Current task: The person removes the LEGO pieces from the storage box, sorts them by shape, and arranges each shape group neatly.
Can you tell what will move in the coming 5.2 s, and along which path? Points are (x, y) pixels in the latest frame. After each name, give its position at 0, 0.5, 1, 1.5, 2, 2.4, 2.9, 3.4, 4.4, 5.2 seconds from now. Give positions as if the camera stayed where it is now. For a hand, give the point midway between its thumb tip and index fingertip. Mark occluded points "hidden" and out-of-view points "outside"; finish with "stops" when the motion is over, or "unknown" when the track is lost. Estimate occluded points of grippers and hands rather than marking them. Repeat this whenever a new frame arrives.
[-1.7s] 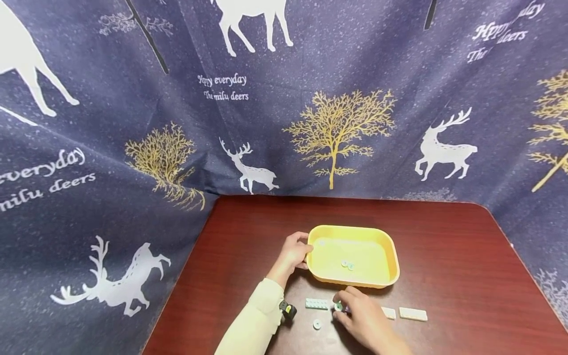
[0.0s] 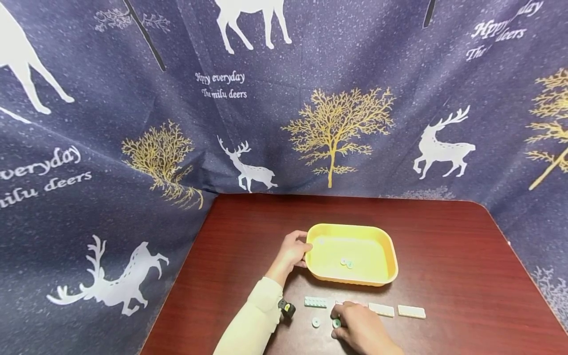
right hand: (332, 332) (332, 332) (333, 317) (340, 285) (343, 270) (346, 265) (348, 260) (349, 260) (348, 265) (355, 260)

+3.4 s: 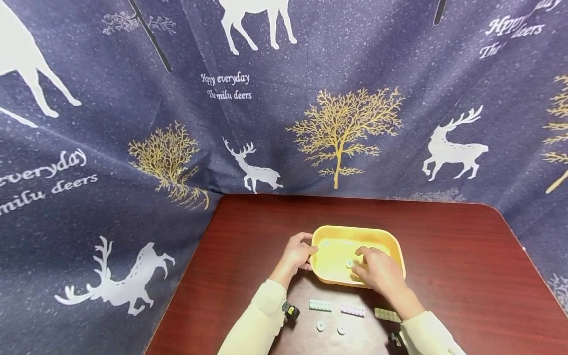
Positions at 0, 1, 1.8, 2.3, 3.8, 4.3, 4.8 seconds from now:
small round mint-green LEGO piece: hidden hidden (359, 259) (360, 259) (366, 263) (372, 269) (375, 281)
right hand: (355, 263) (353, 268) (361, 263) (359, 261) (361, 266) (368, 272) (370, 285)

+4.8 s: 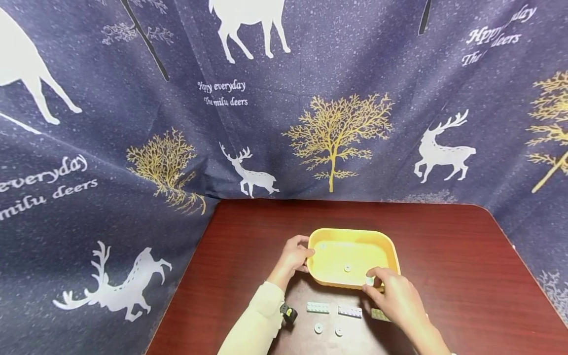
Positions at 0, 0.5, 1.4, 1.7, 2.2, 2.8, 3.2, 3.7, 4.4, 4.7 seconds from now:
small round mint-green LEGO piece: (370, 281) (369, 293) (366, 314) (364, 318) (361, 326) (359, 330) stops
right hand: (365, 284) (365, 298) (361, 319) (360, 324) (358, 334) (357, 338) (355, 337) (357, 339) (356, 337) (356, 325)

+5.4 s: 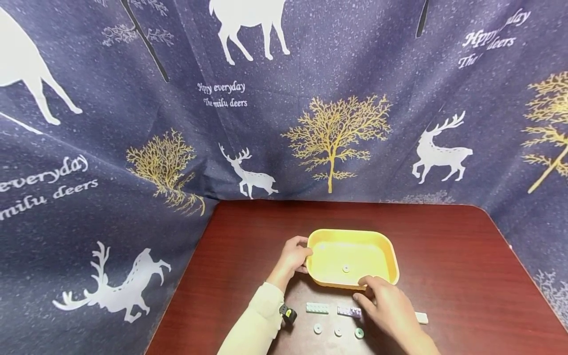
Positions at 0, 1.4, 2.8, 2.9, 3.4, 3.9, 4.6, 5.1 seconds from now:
small round mint-green LEGO piece: (346, 269) hidden hidden hidden (348, 259) (352, 257) (354, 255) (358, 259)
right hand: (357, 293) (348, 264) (345, 265) (346, 266) (345, 262) (346, 259) (349, 258) (354, 261)

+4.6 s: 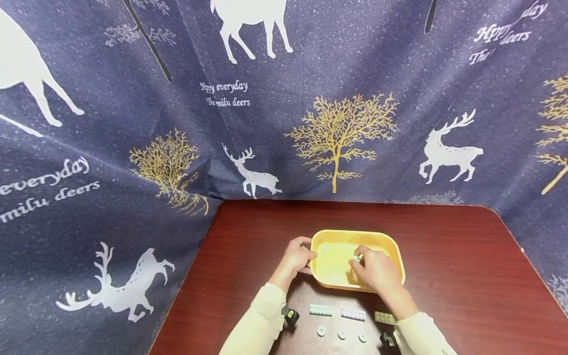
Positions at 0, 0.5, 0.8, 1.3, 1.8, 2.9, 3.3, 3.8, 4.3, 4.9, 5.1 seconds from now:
small round mint-green LEGO piece: (359, 257) (363, 261) (366, 265) (372, 274) (377, 284) (385, 304) (386, 314) (387, 324) (387, 331) (387, 335) (387, 336)
right hand: (354, 260) (359, 263) (361, 266) (367, 276) (371, 285) (381, 308) (381, 318) (381, 330) (383, 337) (383, 342) (383, 343)

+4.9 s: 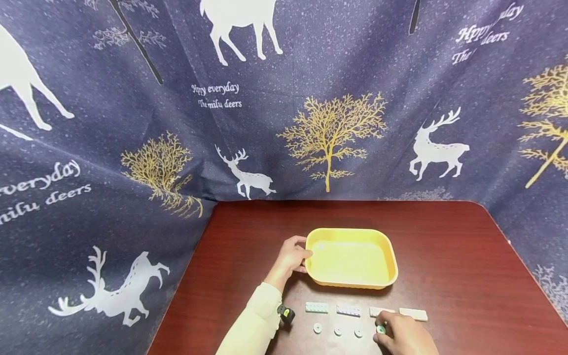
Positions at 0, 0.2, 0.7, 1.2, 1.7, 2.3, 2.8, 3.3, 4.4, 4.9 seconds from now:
right hand: (377, 337) (377, 337) (378, 339) (377, 338) (375, 324) (369, 308) (364, 294) (356, 277) (340, 262) (335, 257)

